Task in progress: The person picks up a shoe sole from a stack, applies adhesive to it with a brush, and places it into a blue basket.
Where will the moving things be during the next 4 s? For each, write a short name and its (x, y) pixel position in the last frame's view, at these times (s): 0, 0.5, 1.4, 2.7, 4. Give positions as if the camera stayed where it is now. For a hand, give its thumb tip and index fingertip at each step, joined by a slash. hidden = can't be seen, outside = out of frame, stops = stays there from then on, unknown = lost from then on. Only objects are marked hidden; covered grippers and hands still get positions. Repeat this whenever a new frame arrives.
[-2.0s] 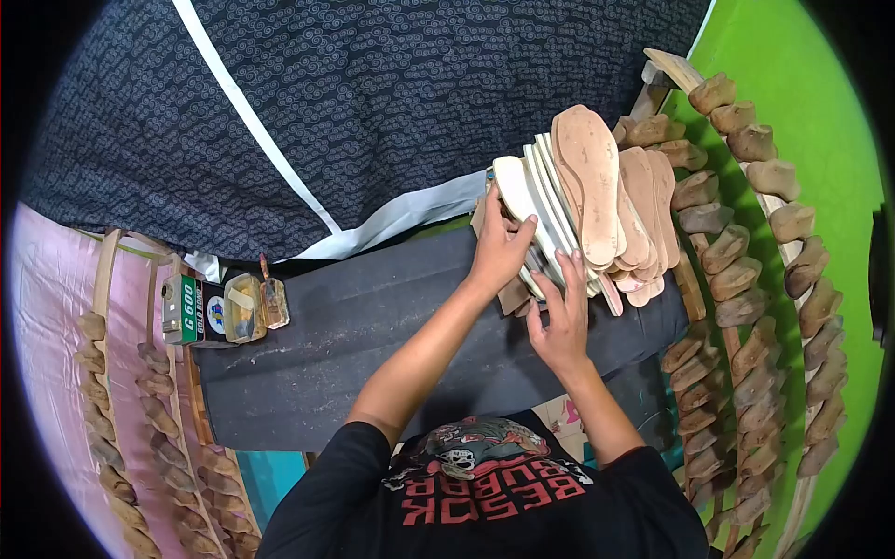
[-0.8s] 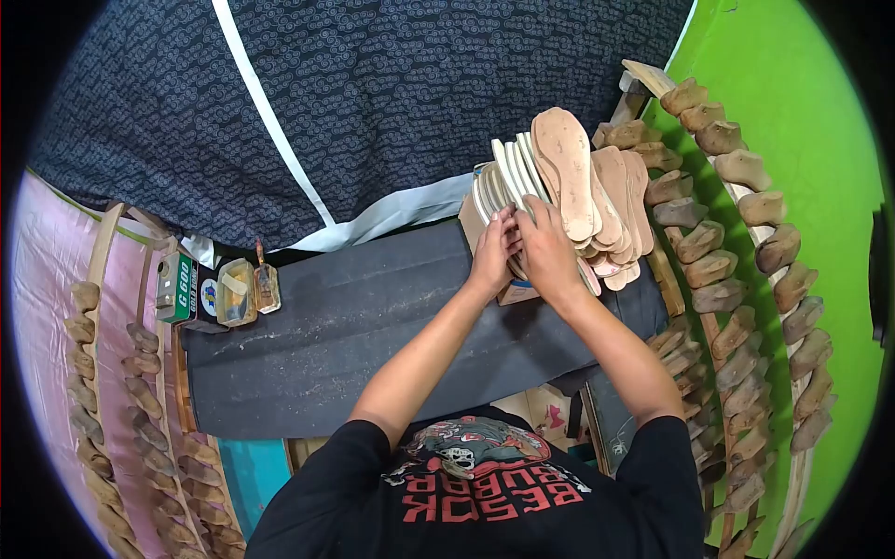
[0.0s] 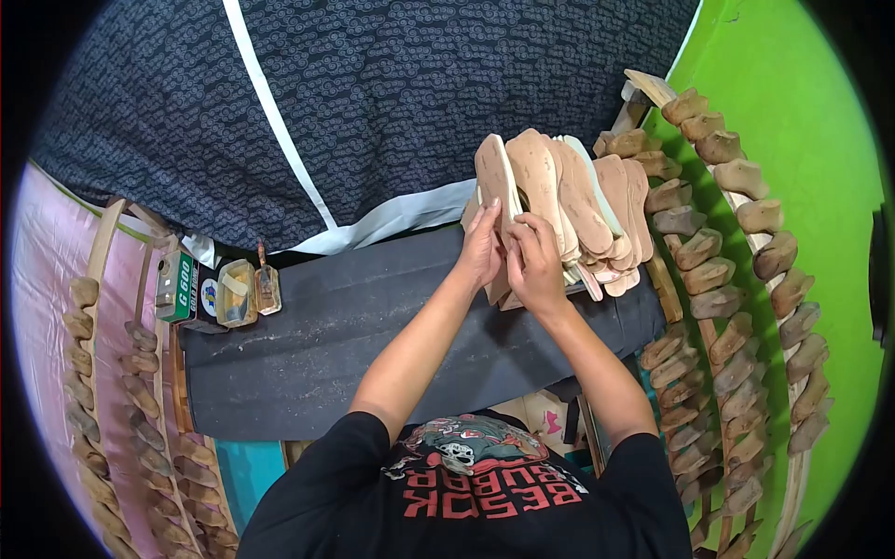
tan shoe sole: (496, 196) (491, 216) (446, 237) (438, 310) (341, 344)
tan shoe sole: hidden (502, 216) (461, 238) (459, 295) (444, 294)
left hand: (496, 200)/(506, 193) (490, 213)/(494, 191) (430, 233)/(435, 226) (436, 324)/(424, 305) (323, 349)/(347, 338)
right hand: (515, 246)/(513, 227) (509, 245)/(516, 214) (457, 269)/(475, 230) (460, 344)/(467, 308) (351, 335)/(357, 333)

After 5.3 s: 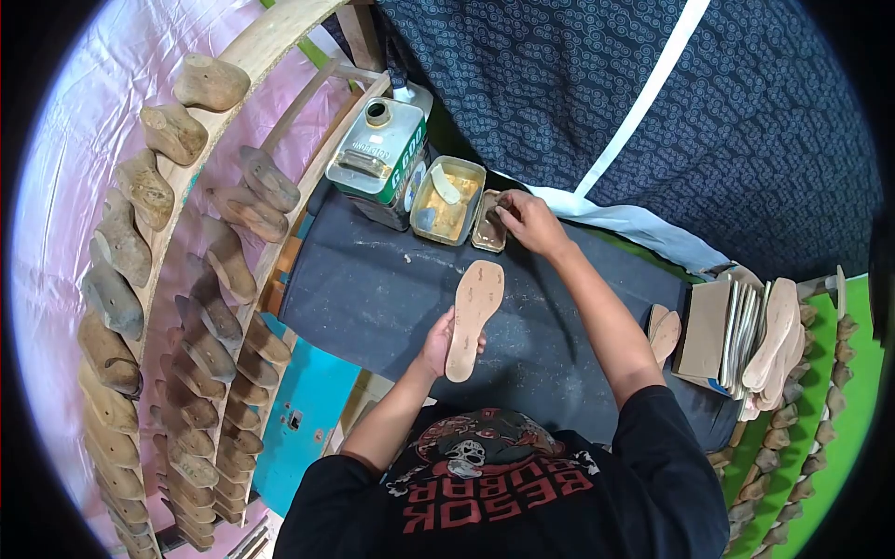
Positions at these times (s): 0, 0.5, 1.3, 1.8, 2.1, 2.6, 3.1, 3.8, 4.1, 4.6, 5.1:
tan shoe sole: (473, 316) (469, 321) (479, 314) (483, 303) (497, 311) (493, 322) (498, 325) stops
glue brush: (499, 208) (504, 206) (527, 195) (553, 224) (541, 255) (500, 298) (519, 298) (501, 312) (538, 272) (545, 287) (509, 344)
left hand: (450, 304)/(482, 315) (448, 313)/(477, 319) (454, 298)/(489, 295) (464, 289)/(500, 270) (471, 275)/(516, 273) (465, 280)/(506, 274) (472, 283)/(512, 281) (473, 285)/(511, 283) (482, 283)/(524, 292) stops
right hand: (499, 211)/(506, 207) (504, 203)/(510, 199) (525, 188)/(525, 194) (561, 216)/(557, 219) (542, 252)/(548, 246) (499, 303)/(506, 289) (510, 303)/(515, 285) (502, 316)/(505, 298) (534, 276)/(540, 262) (537, 294)/(543, 279) (507, 352)/(506, 336)

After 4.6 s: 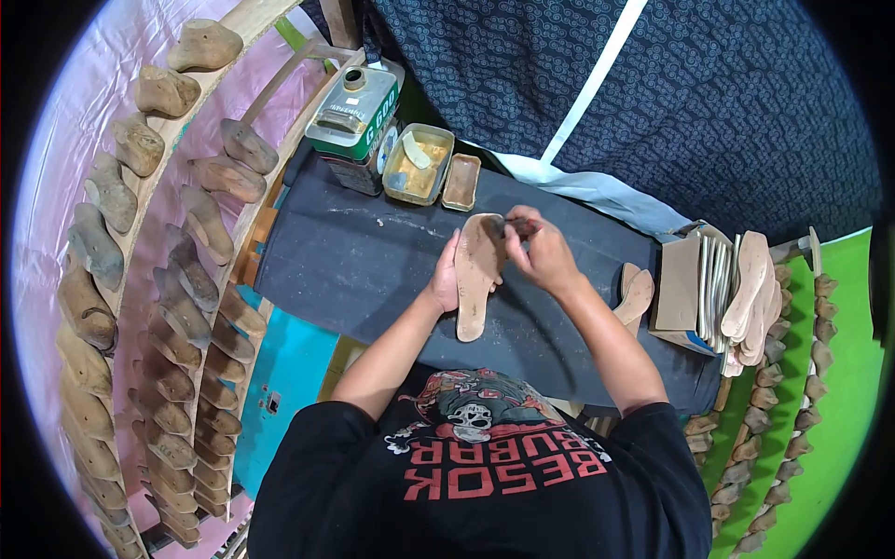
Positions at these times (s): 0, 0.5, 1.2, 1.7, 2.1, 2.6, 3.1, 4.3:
glue brush: (513, 226) (482, 281) (497, 288) (517, 242) (502, 275) (478, 311) (493, 262) (509, 245)
left hand: (455, 229)/(497, 236) (451, 234)/(493, 238) (455, 232)/(498, 236) (458, 241)/(498, 257) (465, 241)/(503, 250) stops
right hand: (506, 233)/(511, 219) (480, 290)/(478, 272) (500, 306)/(494, 290) (516, 259)/(516, 245) (506, 296)/(501, 282) (485, 329)/(475, 313) (501, 283)/(494, 265) (511, 258)/(507, 237)

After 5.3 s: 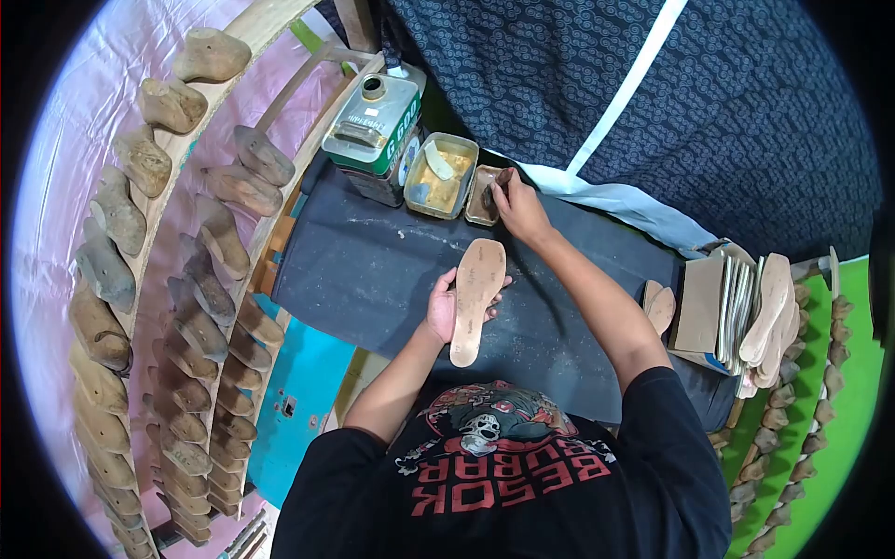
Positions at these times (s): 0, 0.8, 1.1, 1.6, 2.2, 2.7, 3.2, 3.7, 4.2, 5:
tan shoe sole: (474, 299) (475, 270) (484, 273) (485, 276) (490, 280) (494, 282) (503, 290) (499, 284) (492, 282) (502, 289)
glue brush: (498, 187) (519, 217) (498, 295) (513, 282) (511, 304) (541, 267) (566, 227) (547, 260) (528, 293) (544, 280)
left hand: (458, 268)/(496, 263) (451, 246)/(488, 241) (460, 243)/(504, 235) (454, 248)/(499, 235) (460, 254)/(505, 240) (470, 259)/(509, 250) (483, 264)/(518, 254) (481, 259)/(516, 254) (466, 260)/(504, 255) (481, 260)/(516, 256)
right hand: (495, 184)/(504, 179) (522, 213)/(521, 205) (503, 303)/(499, 288) (510, 287)/(515, 273) (507, 309)/(510, 296) (537, 271)/(543, 259) (566, 230)/(570, 220) (542, 264)/(549, 255) (527, 296)/(531, 287) (540, 285)/(544, 273)

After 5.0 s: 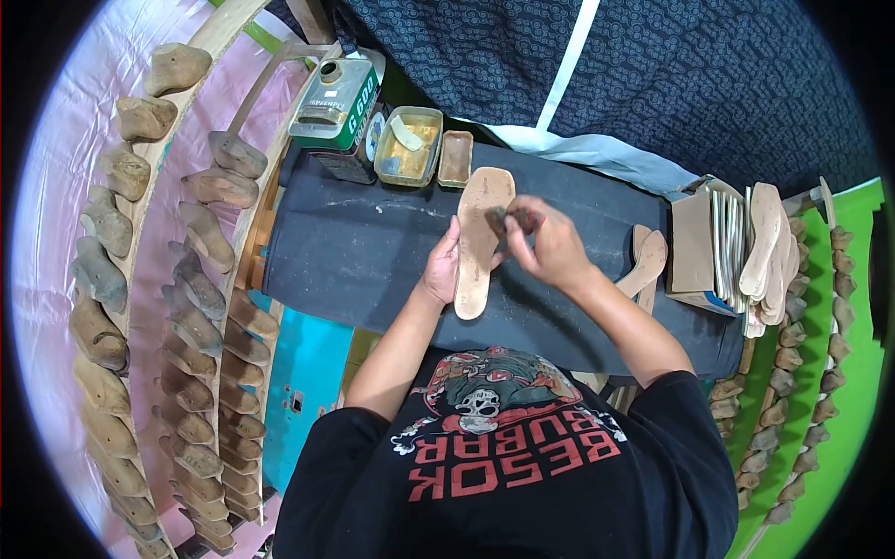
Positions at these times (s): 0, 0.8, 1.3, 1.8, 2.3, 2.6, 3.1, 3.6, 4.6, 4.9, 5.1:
tan shoe sole: (478, 242) (479, 234) (481, 230) (476, 222) (480, 220) (466, 210) (462, 199) (455, 168) (508, 184) (520, 197) (512, 193)
glue brush: (512, 219) (492, 251) (496, 240) (512, 232) (502, 228) (483, 259) (480, 265) (545, 190) (497, 219) (488, 236) (486, 234)
left hand: (452, 215)/(487, 207) (456, 220)/(492, 206) (455, 219)/(489, 205) (452, 206)/(485, 188) (457, 210)/(491, 200) (442, 204)/(473, 180) (437, 192)/(466, 169) (435, 166)/(466, 145) (496, 231)/(516, 183) (461, 203)/(518, 221) (479, 219)/(509, 220)
right hand: (509, 225)/(511, 212) (487, 262)/(487, 245) (496, 244)/(501, 230) (506, 237)/(511, 224) (498, 237)/(501, 223) (480, 263)/(483, 251) (477, 272)/(479, 259) (542, 190)/(546, 180) (500, 238)/(506, 219) (491, 254)/(494, 240) (490, 251)/(494, 235)

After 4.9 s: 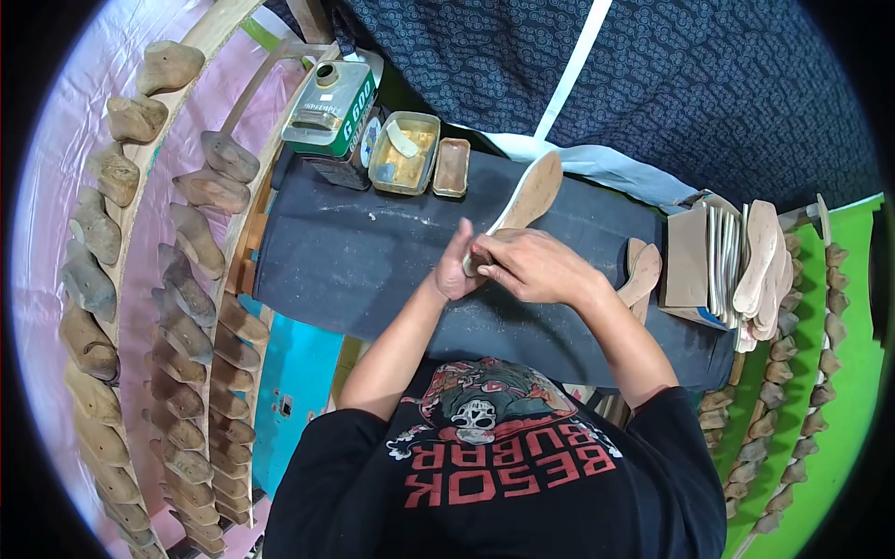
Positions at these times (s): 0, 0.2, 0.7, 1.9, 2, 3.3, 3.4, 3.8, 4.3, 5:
tan shoe sole: (517, 212) (510, 208) (487, 202) (492, 209) (490, 212) (578, 299) (584, 302) (552, 307) (507, 256) (510, 201)
glue brush: (484, 253) (482, 251) (526, 235) (526, 265) (522, 289) (642, 361) (631, 359) (613, 334) (559, 277) (540, 283)
left hand: (457, 216)/(514, 236) (474, 232)/(504, 234) (461, 220)/(508, 210) (469, 213)/(507, 193) (467, 215)/(506, 196) (562, 316)/(588, 272) (567, 318)/(592, 275) (540, 320)/(560, 283) (490, 271)/(515, 234) (493, 202)/(526, 183)
right hand: (486, 272)/(490, 257) (486, 268)/(490, 252) (521, 242)/(523, 230) (523, 271)/(531, 259) (517, 295)/(526, 285) (637, 361)/(651, 351) (627, 360)/(640, 351) (607, 340)/(613, 330) (550, 284)/(565, 264) (530, 280)/(542, 274)

